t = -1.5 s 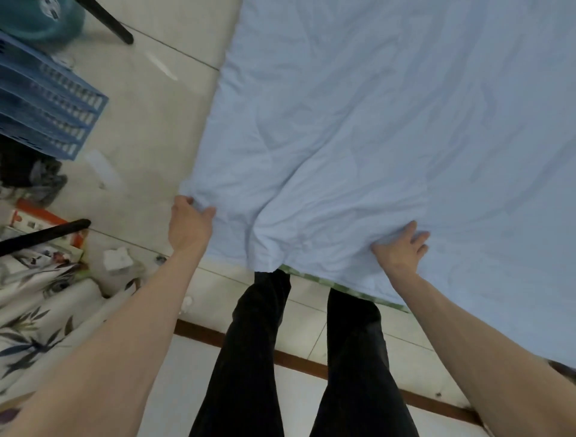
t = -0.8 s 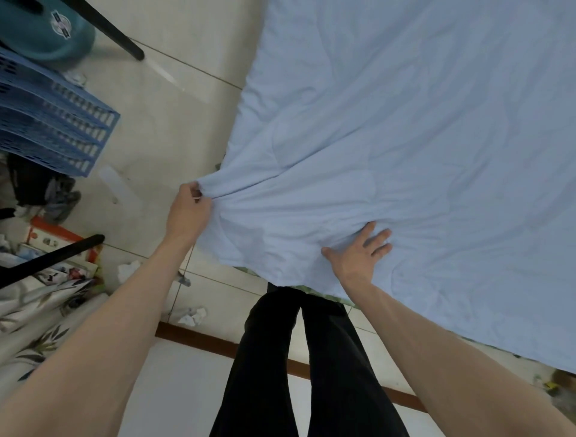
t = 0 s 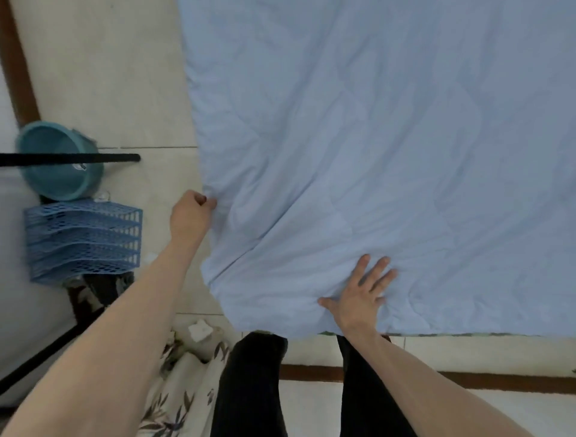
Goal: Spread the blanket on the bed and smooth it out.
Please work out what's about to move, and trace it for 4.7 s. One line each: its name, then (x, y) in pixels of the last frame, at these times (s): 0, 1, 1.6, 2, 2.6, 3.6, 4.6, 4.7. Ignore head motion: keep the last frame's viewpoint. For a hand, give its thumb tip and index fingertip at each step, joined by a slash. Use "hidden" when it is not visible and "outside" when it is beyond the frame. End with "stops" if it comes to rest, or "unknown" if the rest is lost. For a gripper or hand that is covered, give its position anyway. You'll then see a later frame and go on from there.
light blue blanket: (387, 162) (349, 159) (359, 99) (359, 46) outside outside outside outside
left hand: (214, 199)/(206, 204) (192, 118)/(191, 124) (170, 57)/(170, 64) (190, 1)/(174, 9) outside outside outside outside
right hand: (315, 299)/(371, 259) (242, 270)/(274, 304) (269, 257)/(300, 278) (279, 121)/(327, 113) (280, 22)/(338, 46) outside outside outside

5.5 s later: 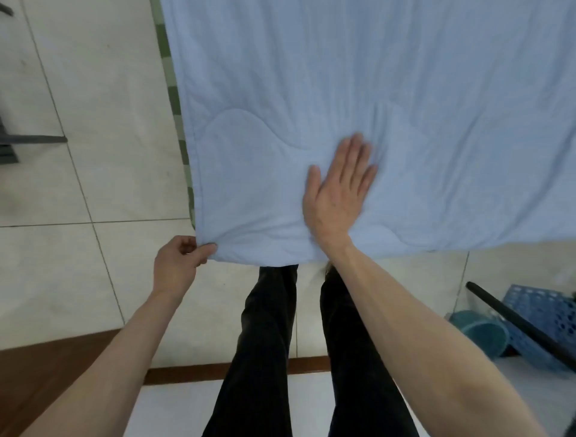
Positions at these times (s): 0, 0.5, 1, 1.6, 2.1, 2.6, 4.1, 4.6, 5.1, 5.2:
light blue blanket: (378, 122) (376, 109) (383, 107) (463, 91) (542, 60) (513, 88) outside outside outside outside
left hand: (215, 246)/(202, 247) (329, 183)/(327, 144) (291, 157)/(257, 128) (466, 219)/(442, 196) outside outside outside unknown
right hand: (319, 170)/(351, 149) (419, 139)/(451, 127) (513, 236)/(535, 242) outside outside outside outside unknown

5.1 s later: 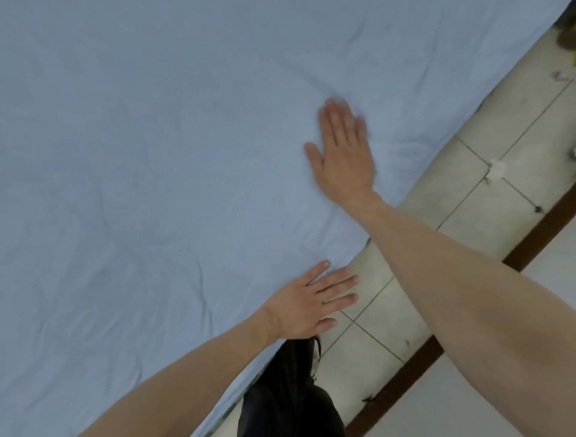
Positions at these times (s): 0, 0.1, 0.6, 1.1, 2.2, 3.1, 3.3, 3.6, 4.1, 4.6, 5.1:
light blue blanket: (207, 171) (235, 136) (323, 11) outside outside (119, 110) stops
left hand: (334, 313)/(351, 285) (353, 300)/(369, 274) (306, 53)/(265, 49) outside outside outside outside outside outside outside outside
right hand: (313, 141)/(331, 108) (396, 127)/(424, 109) (419, 128)/(434, 104) outside outside outside outside outside outside outside outside

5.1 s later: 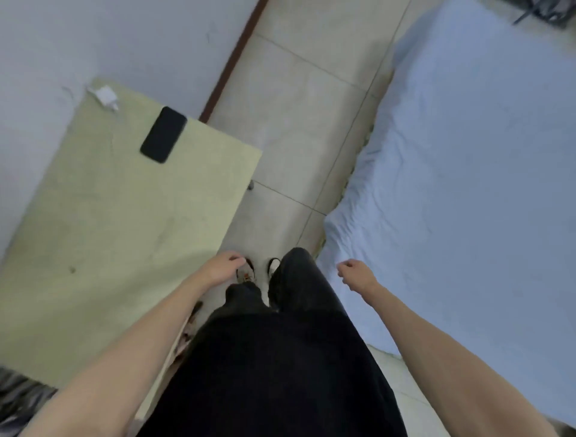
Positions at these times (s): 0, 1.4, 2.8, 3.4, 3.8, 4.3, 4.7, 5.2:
light blue blanket: (477, 207) (477, 207) outside outside outside outside outside outside
left hand: (243, 259)/(243, 262) outside outside outside outside outside outside outside
right hand: (340, 265)/(340, 275) outside outside outside outside outside outside outside

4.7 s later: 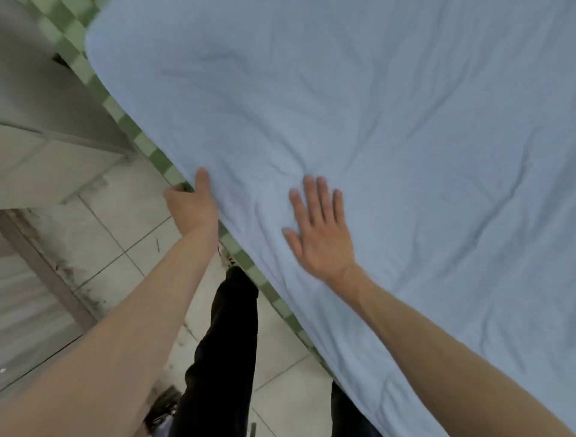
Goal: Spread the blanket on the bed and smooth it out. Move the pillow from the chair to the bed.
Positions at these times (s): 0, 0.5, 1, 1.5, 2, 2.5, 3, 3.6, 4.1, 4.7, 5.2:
light blue blanket: (387, 171) (265, 2) outside outside outside outside outside outside (405, 92) (449, 246) (501, 209)
left hand: (200, 167)/(191, 184) (121, 94)/(121, 108) (95, 41)/(90, 55) (87, 31)/(73, 33) outside outside outside outside (333, 176)/(370, 155) (498, 207)/(526, 177) (219, 264)/(228, 262)
right hand: (288, 224)/(300, 188) (321, 19)/(366, 5) outside (118, 63)/(106, 35) outside outside outside (330, 144)/(344, 175) (443, 118)/(476, 128) (367, 311)/(384, 335) (187, 347)/(203, 337)

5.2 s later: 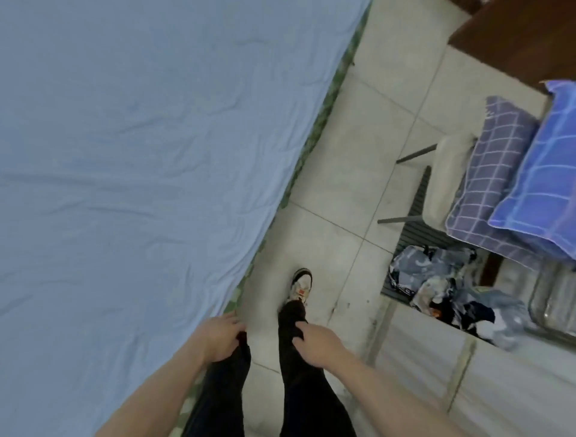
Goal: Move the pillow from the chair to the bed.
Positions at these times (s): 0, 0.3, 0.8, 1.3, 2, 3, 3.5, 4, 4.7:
bright blue plaid pillow: (544, 176) (544, 176) (544, 176) (559, 194) (562, 204) outside outside outside outside
left hand: (234, 340)/(239, 330) (273, 317)/(265, 314) (530, 247)/(512, 254) outside outside outside unknown
right hand: (292, 340)/(295, 326) (439, 375)/(425, 366) outside outside outside outside outside outside outside

